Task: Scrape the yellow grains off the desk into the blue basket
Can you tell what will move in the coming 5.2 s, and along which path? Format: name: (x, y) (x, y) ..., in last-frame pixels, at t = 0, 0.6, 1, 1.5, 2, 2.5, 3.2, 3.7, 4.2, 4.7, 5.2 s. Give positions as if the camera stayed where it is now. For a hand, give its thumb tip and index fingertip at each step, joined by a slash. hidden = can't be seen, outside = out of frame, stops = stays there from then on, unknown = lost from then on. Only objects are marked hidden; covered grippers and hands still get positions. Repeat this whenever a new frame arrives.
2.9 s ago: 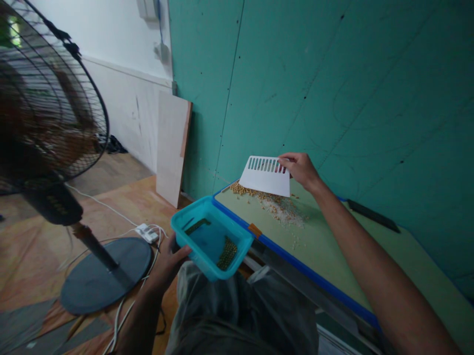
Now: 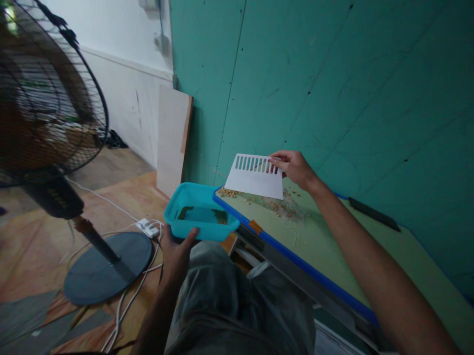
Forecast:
blue plastic basket: hidden (201, 215) (199, 219) (204, 221) (209, 226) (212, 228) (217, 234) (234, 256) (233, 256) (235, 258) (237, 258)
white slotted scraper: (256, 177) (256, 178) (252, 181) (250, 179) (245, 180) (240, 183) (231, 183) (296, 199) (287, 210) (284, 210) (281, 210)
yellow grains: (241, 196) (239, 199) (237, 203) (227, 198) (226, 197) (226, 197) (249, 184) stops
right hand: (267, 159)/(266, 162) (267, 164)/(267, 164) (265, 167)/(266, 167) (264, 167)/(265, 166) (258, 171)/(263, 168) (253, 173)/(258, 171) (248, 173)/(252, 172) (316, 193)/(319, 191) (305, 202)/(308, 201) (303, 202)/(304, 201) (300, 203)/(301, 201)

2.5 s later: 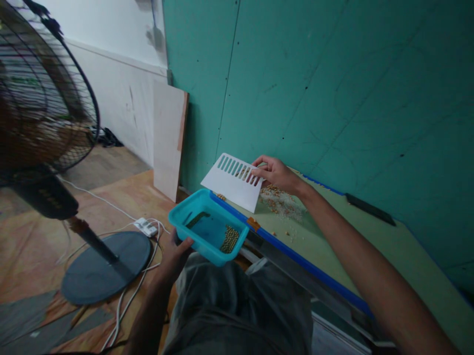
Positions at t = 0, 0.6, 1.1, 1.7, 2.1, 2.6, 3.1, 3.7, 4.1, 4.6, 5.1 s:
blue plastic basket: (208, 227) (213, 233) (230, 254) (230, 254) (232, 256) (233, 256) (234, 257) (233, 253) (215, 237) (212, 232) (218, 235)
white slotted scraper: (235, 181) (226, 182) (291, 197) (282, 208) (279, 208) (276, 208) (275, 208) (278, 200) (271, 184) (268, 184) (265, 187)
yellow grains: (221, 196) (244, 183) (244, 183) (244, 183) (246, 182) (247, 181) (248, 181) (242, 186) (242, 186) (242, 186) (240, 190)
left hand: (194, 236)/(189, 221) (196, 238)/(194, 223) (215, 250)/(214, 229) (215, 245)/(215, 226) (218, 251)/(217, 228) (220, 253)/(216, 228) (219, 254)/(217, 230) (221, 252)/(220, 231) (199, 241)/(198, 224) (196, 238)/(194, 221) (205, 239)/(198, 220)
right hand: (249, 172)/(253, 170) (243, 172)/(247, 170) (310, 191)/(314, 189) (300, 200)/(303, 199) (297, 201)/(299, 199) (295, 201)/(296, 199) (294, 201)/(295, 199) (302, 196)/(301, 194) (290, 175)/(290, 174) (285, 177)/(283, 175) (283, 178)/(280, 176)

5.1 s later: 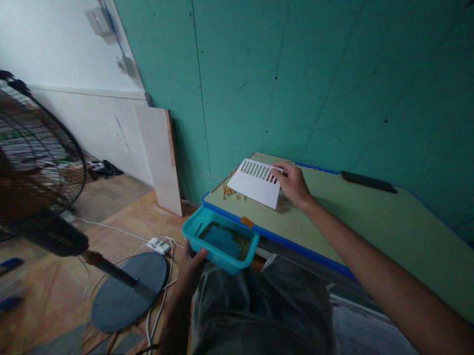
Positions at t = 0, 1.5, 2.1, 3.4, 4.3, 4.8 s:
white slotted scraper: (256, 182) (254, 188) (253, 193) (246, 188) stops
yellow grains: (230, 191) (222, 193) (221, 192) (221, 202) stops
right hand: (270, 169)/(269, 169) (269, 173)/(266, 172) (266, 175)/(263, 176) (261, 173)/(259, 172) stops

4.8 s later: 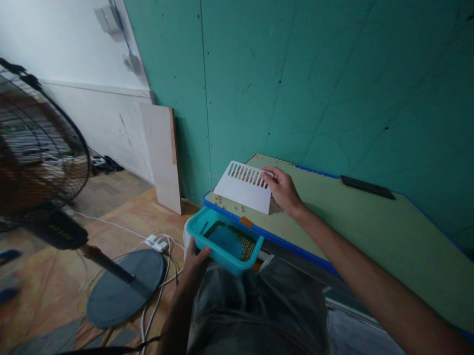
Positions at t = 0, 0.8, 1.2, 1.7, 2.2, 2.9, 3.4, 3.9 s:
white slotted scraper: (244, 186) (240, 191) (238, 193) (237, 194) stops
right hand: (261, 174)/(259, 172) (257, 177)/(255, 177) (254, 178)/(253, 178) (253, 181)/(253, 179) (250, 186)/(253, 180) (249, 187)/(249, 181) (245, 192)/(245, 192) (240, 201)/(239, 200)

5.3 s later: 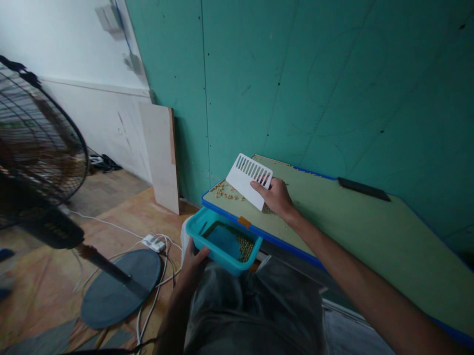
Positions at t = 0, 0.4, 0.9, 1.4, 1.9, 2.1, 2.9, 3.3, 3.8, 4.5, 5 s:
blue plastic basket: (224, 241) (225, 240) (224, 241) (218, 238) (211, 230) stops
white slotted scraper: (250, 180) (248, 182) (245, 183) stops
left hand: (210, 244)/(205, 229) (211, 243)/(205, 227) (211, 244)/(204, 228) (205, 243)/(197, 226) (199, 241)/(192, 229) (197, 240)/(190, 229) (195, 234)/(191, 225) stops
right hand: (252, 183)/(254, 187) (250, 184)/(252, 191) (248, 185)/(249, 191) (247, 186)/(249, 192) (245, 188)/(246, 192) stops

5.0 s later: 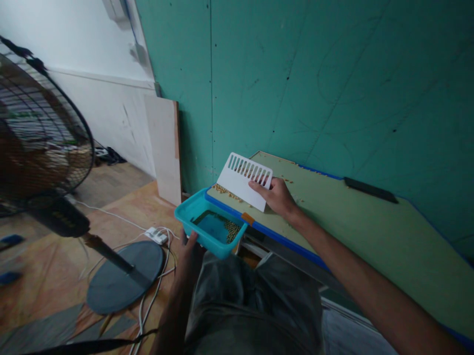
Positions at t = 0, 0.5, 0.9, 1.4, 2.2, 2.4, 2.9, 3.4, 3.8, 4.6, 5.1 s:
white slotted scraper: (246, 180) (246, 181) (247, 181) (247, 181) (246, 181) (246, 181) (245, 182) (242, 183) (241, 183) stops

